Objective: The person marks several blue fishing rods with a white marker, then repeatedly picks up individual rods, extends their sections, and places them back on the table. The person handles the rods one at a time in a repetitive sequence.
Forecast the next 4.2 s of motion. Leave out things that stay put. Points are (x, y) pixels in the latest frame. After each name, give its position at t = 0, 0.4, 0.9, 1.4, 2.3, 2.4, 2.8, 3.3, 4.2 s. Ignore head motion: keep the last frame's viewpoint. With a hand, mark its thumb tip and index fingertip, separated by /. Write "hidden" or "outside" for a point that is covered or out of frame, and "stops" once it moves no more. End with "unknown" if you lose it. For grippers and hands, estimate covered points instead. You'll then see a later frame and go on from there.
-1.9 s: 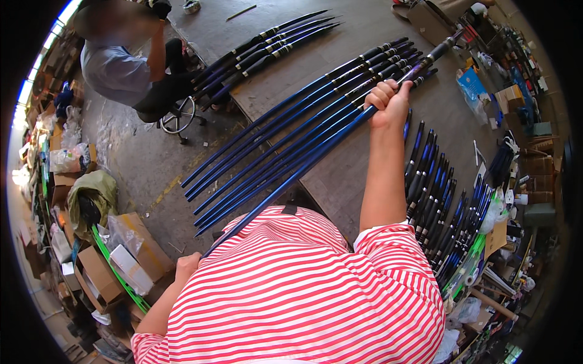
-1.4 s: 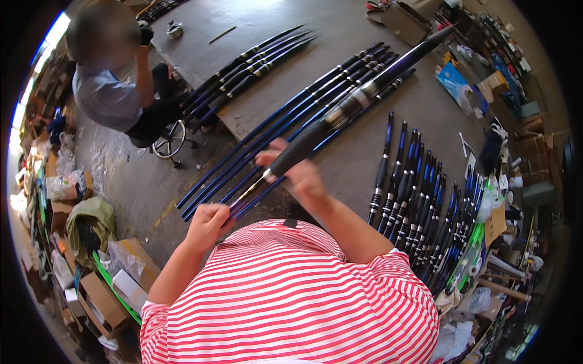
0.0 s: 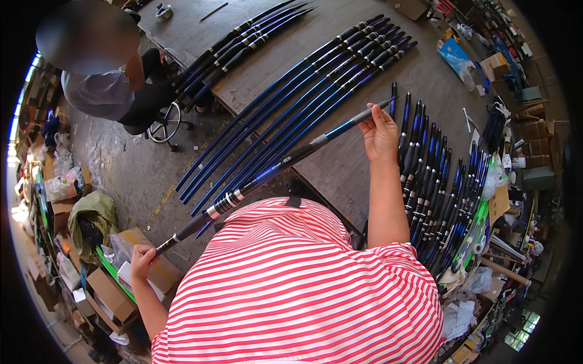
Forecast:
blue telescopic fishing rod: (269, 172) (267, 175) (222, 98) (249, 60) stops
blue telescopic fishing rod: (271, 87) (271, 87) (271, 87) (271, 87) (270, 87) (278, 87) (312, 103) (334, 58) (271, 158)
left hand: (153, 250)/(157, 261) (153, 250)/(155, 260) (169, 212)/(167, 222) (206, 112)/(199, 118) (184, 181)/(179, 192) (188, 193)/(183, 205) (199, 240)/(192, 235) (217, 212)/(219, 222) (175, 236)/(178, 251)
right hand: (377, 107)/(373, 108) (374, 105)/(371, 116) (337, 141)/(336, 153) (328, 170)/(334, 176) (329, 153)/(332, 159) (336, 121)/(334, 128) (367, 50)/(352, 50) (352, 60)/(309, 89) (356, 105)/(342, 103)

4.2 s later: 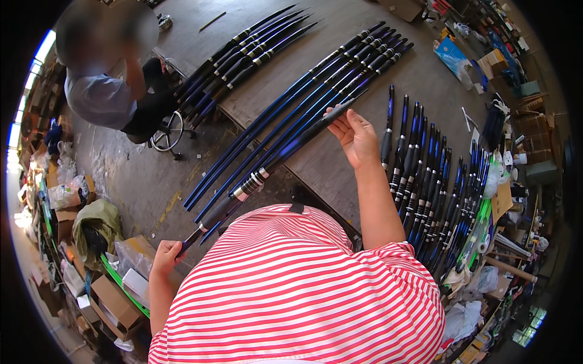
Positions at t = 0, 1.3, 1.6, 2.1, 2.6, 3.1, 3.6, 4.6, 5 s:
blue telescopic fishing rod: (271, 164) (265, 192) (273, 210) (280, 228) (389, 181) (394, 175) (386, 162) hidden hidden
blue telescopic fishing rod: (275, 100) (275, 100) (275, 100) (275, 100) (275, 100) (275, 100) (271, 103) (322, 77) (293, 124)
left hand: (180, 242)/(183, 257) (145, 253)/(147, 264) (126, 227)/(124, 238) (147, 166)/(137, 169) (206, 130)/(208, 121) (190, 186)/(189, 182) (198, 186)/(196, 187) (222, 203)/(234, 219) (217, 217)/(215, 229)
right hand: (352, 110)/(339, 108) (392, 114)/(369, 131) (419, 166)/(383, 182) (364, 257)/(355, 247) (369, 267)/(369, 256) (376, 252)/(382, 242) (368, 165)/(370, 156) (335, 75)/(301, 101) (348, 104)/(319, 93)

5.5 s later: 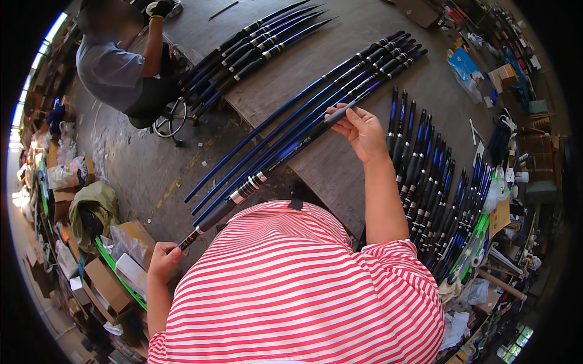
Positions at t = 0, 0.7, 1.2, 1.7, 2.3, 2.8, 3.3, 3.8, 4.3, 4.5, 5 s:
blue telescopic fishing rod: (273, 166) (259, 184) (258, 203) (264, 228) (267, 235) (311, 175) (397, 189) hidden hidden hidden hidden
blue telescopic fishing rod: (284, 106) (284, 106) (284, 106) (284, 106) (284, 106) (284, 106) (284, 106) (284, 106) (288, 102) (292, 94) (315, 109)
left hand: (180, 249)/(180, 259) (157, 261)/(160, 265) (139, 261)/(141, 261) (118, 210)/(117, 208) (137, 164)/(134, 160) (194, 101)/(201, 78) (196, 164)/(198, 156) (175, 194)/(181, 198) (196, 187)/(197, 194) (191, 189)/(189, 199) (205, 233)/(197, 238)
right hand: (352, 106)/(340, 106) (373, 108)/(364, 105) (411, 135)/(381, 134) (385, 223)/(373, 207) (370, 276)/(365, 270) (336, 281)/(331, 270) (379, 255)/(379, 247) (396, 235)/(402, 232) (342, 108)/(340, 108) (335, 79)/(328, 83) (376, 45)/(358, 54)

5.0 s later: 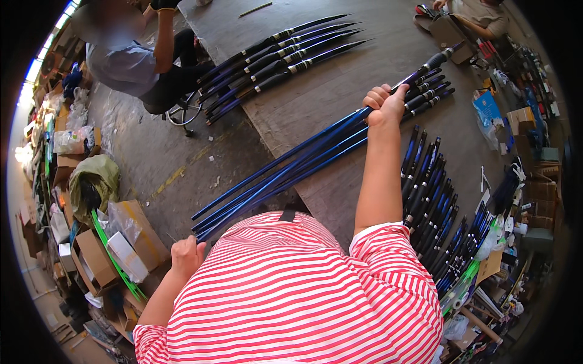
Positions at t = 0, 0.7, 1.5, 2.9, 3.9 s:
blue telescopic fishing rod: (332, 139) (346, 149) (415, 108) (273, 210) (261, 247)
left hand: (204, 243)/(195, 246) (187, 237)/(176, 237) (222, 179)/(251, 202) (148, 247)/(148, 257) (131, 191)/(125, 193)
right hand: (408, 84)/(388, 91) (438, 103)/(421, 92) (255, 230)/(256, 175) (408, 161)/(400, 155) (355, 263)/(349, 255)

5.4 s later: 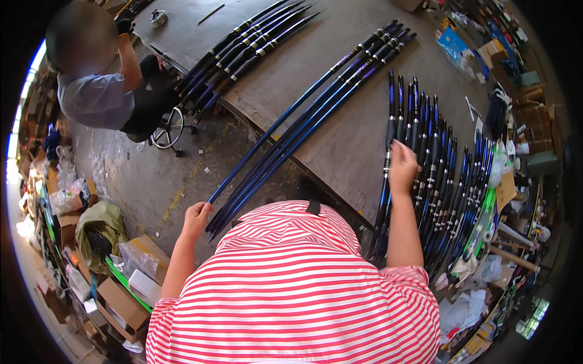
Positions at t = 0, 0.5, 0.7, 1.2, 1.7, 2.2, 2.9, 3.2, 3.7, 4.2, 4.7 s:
blue telescopic fishing rod: (296, 104) (313, 110) (319, 105) (364, 41) (298, 159) (286, 174) (283, 179) (281, 179) (277, 195) (267, 221) (403, 166)
left hand: (208, 204)/(211, 208) (217, 235)/(210, 237) (224, 243)/(217, 255) (230, 162)/(254, 177) (194, 240)/(197, 256) (172, 255)/(176, 267) (157, 263)/(159, 271) (154, 263)/(156, 271) (124, 250)/(126, 251) (121, 184)/(118, 182) (209, 117)/(214, 99)
right hand: (396, 146)/(396, 142) (355, 52)/(344, 58) (373, 36)/(360, 45) (264, 190)/(247, 139) (385, 103)/(367, 100) (380, 114)/(375, 109) (389, 114)/(383, 108) (394, 115)/(381, 109) (437, 152)/(397, 136) (384, 239)/(377, 232) (391, 257)/(394, 247)

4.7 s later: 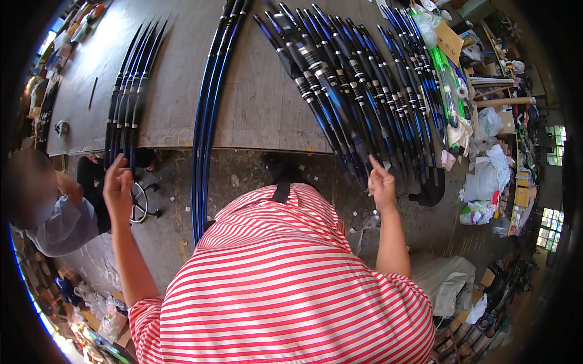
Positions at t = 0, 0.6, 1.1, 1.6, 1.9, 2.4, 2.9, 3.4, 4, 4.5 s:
blue telescopic fishing rod: (202, 98) (211, 116) (217, 103) (216, 89) (182, 49) (204, 108) (209, 163) (206, 174) (207, 177) (199, 172)
left hand: (128, 174)/(122, 158) (202, 241)/(206, 242) (201, 266)/(197, 272) (213, 270)/(218, 281) (149, 212)/(180, 211) (182, 244)/(198, 259) (186, 284)/(200, 295) (181, 295)/(195, 304) (179, 305)/(192, 310) (177, 296)/(186, 303)
right hand: (372, 170)/(369, 158) (368, 107)/(368, 101) (217, 34)/(213, 43) outside (138, 53)/(131, 98) (227, 41)/(205, 58) (224, 58)/(219, 59) (217, 76)/(214, 66) (232, 52)/(227, 41) (224, 53)/(221, 43)

